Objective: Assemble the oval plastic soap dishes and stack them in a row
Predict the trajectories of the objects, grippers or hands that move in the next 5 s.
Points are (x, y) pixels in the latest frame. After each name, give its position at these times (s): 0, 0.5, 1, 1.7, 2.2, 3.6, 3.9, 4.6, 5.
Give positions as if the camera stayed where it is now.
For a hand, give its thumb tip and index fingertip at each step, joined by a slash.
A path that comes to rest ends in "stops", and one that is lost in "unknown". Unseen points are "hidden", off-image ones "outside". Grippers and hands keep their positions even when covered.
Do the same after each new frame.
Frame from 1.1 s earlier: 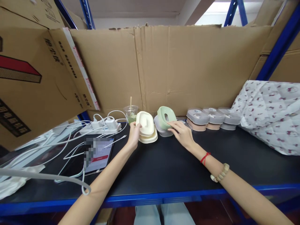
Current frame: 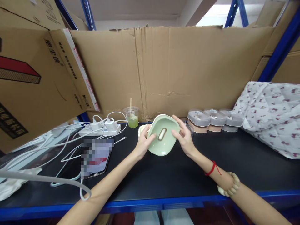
green soap dish tray: (163, 135) (156, 130) (157, 131) (161, 130) (161, 129) (159, 127) (200, 102) (237, 112) (235, 111)
cream soap dish base: (162, 133) (155, 131) (157, 132) (161, 131) (160, 129) hidden hidden hidden hidden
clear plastic lid: (189, 129) (189, 129) (179, 126) (182, 129) (177, 116) (159, 124) (202, 99) (238, 109) (235, 108)
left hand: (157, 134)/(154, 133) (150, 127)/(151, 127) (148, 127)/(152, 128) (153, 126)/(157, 126) (156, 128)/(157, 125) (149, 122)/(158, 121) (144, 120)/(150, 119) (149, 124)/(149, 123) (144, 128)/(142, 124)
right hand: (172, 130)/(173, 117) (179, 124)/(178, 116) (176, 129)/(177, 120) (179, 125)/(178, 123) (181, 125)/(181, 119) (167, 137)/(162, 129) (210, 117)/(206, 104) (231, 118)/(239, 110) (234, 117)/(243, 108)

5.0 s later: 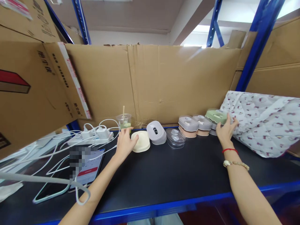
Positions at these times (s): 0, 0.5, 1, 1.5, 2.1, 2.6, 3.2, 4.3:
grey soap dish tray: (156, 132) (154, 132) (148, 131) (144, 136) (146, 142) (151, 139) (150, 139) (148, 136)
cream soap dish base: (141, 141) (138, 138) (142, 138) (147, 135) (147, 142) (152, 139) hidden hidden
clear plastic lid: (175, 137) (175, 137) (175, 137) (175, 137) (175, 137) (168, 128) (149, 135) (147, 133)
left hand: (137, 135)/(134, 131) (130, 136)/(129, 133) (138, 133)/(138, 129) (145, 136)/(140, 130) (143, 135)/(144, 134) (145, 134)/(148, 131) (151, 135)/(150, 132) (150, 136)/(142, 130)
right hand: (217, 122)/(224, 114) (159, 141)/(156, 136) (158, 141)/(156, 136) (156, 142)/(159, 128) (166, 134)/(167, 126) (166, 131)/(167, 123) (155, 144)/(151, 134) (160, 137)/(157, 129)

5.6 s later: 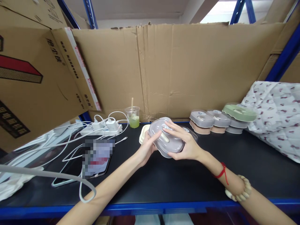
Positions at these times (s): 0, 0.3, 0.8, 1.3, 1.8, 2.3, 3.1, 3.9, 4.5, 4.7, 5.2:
grey soap dish tray: (166, 137) (166, 137) (165, 137) (163, 137) (167, 131) (167, 133) (224, 111) stops
grey soap dish tray: (171, 125) (171, 125) (171, 125) (171, 125) (171, 125) (171, 125) (171, 125) (168, 128) (169, 123) (169, 123) (160, 127)
cream soap dish base: (144, 133) (144, 133) (144, 133) (144, 133) (144, 133) (144, 133) (144, 133) (144, 133) (150, 136) (150, 134) (152, 132)
clear plastic lid: (166, 134) (166, 134) (165, 134) (163, 133) (167, 129) (166, 130) (224, 109) stops
left hand: (165, 132)/(161, 126) (165, 133)/(162, 127) (164, 131)/(163, 126) (159, 132)/(155, 126) (160, 127)/(157, 126) (149, 124)/(158, 125) (151, 128)/(159, 128) (143, 135)/(139, 132) (140, 134)/(142, 134) (142, 133)/(142, 129) (149, 126)/(148, 130)
right hand: (168, 152)/(163, 128) (166, 153)/(162, 130) (166, 153)/(163, 129) (166, 151)/(166, 123) (175, 132)/(176, 116) (174, 139)/(172, 124) (230, 121)/(231, 108) (172, 135)/(170, 126) (171, 133)/(168, 130) (171, 134)/(168, 130) (167, 140)/(161, 135)

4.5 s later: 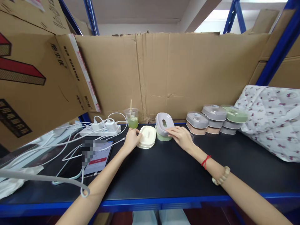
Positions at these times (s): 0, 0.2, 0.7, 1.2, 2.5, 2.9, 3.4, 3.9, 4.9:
grey soap dish tray: (165, 123) (164, 123) (156, 127) (155, 129) (162, 136) (160, 135) (159, 133) (193, 112) (199, 114)
cream soap dish base: (147, 136) (147, 134) (148, 131) (155, 128) hidden hidden hidden hidden hidden
cream soap dish base: hidden (147, 144) (147, 144) (147, 144) (147, 144) (147, 144) (147, 144) (147, 144) (148, 138)
clear plastic lid: (189, 135) (189, 135) (189, 135) (189, 135) (161, 132) (160, 132) (159, 130) (193, 109) (198, 111)
left hand: (138, 135)/(140, 135) (140, 133)/(140, 130) (146, 127)/(146, 131) (154, 131)/(150, 125) (155, 130)/(159, 127) (154, 130)/(157, 126) (149, 128)/(158, 126) (153, 129)/(153, 127) (148, 140)/(141, 138)
right hand: (167, 133)/(165, 131) (168, 134)/(165, 130) (164, 139)/(158, 135) (164, 137)/(166, 122) (163, 136)/(163, 126) (162, 139)/(160, 128) (167, 139)/(161, 128) (204, 122)/(195, 110) (165, 143)/(161, 136)

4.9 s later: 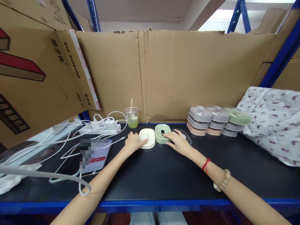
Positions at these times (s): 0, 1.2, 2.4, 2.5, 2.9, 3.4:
green soap dish tray: (163, 133) (156, 136) (157, 142) (156, 142) (156, 140) (172, 131)
cream soap dish base: (147, 137) (157, 135) hidden hidden hidden hidden
clear plastic lid: (184, 136) (184, 136) (157, 138) (158, 138) (158, 138) (173, 129)
left hand: (147, 140)/(141, 137) (156, 132)/(154, 129) (155, 134)/(161, 133) (155, 135)/(161, 134) (154, 135)/(160, 132) (151, 132)/(156, 131)
right hand: (165, 143)/(161, 136) (160, 139)/(160, 132) (159, 143)/(157, 134) (158, 144)/(157, 134) (158, 148)/(156, 134) (169, 139)/(171, 127)

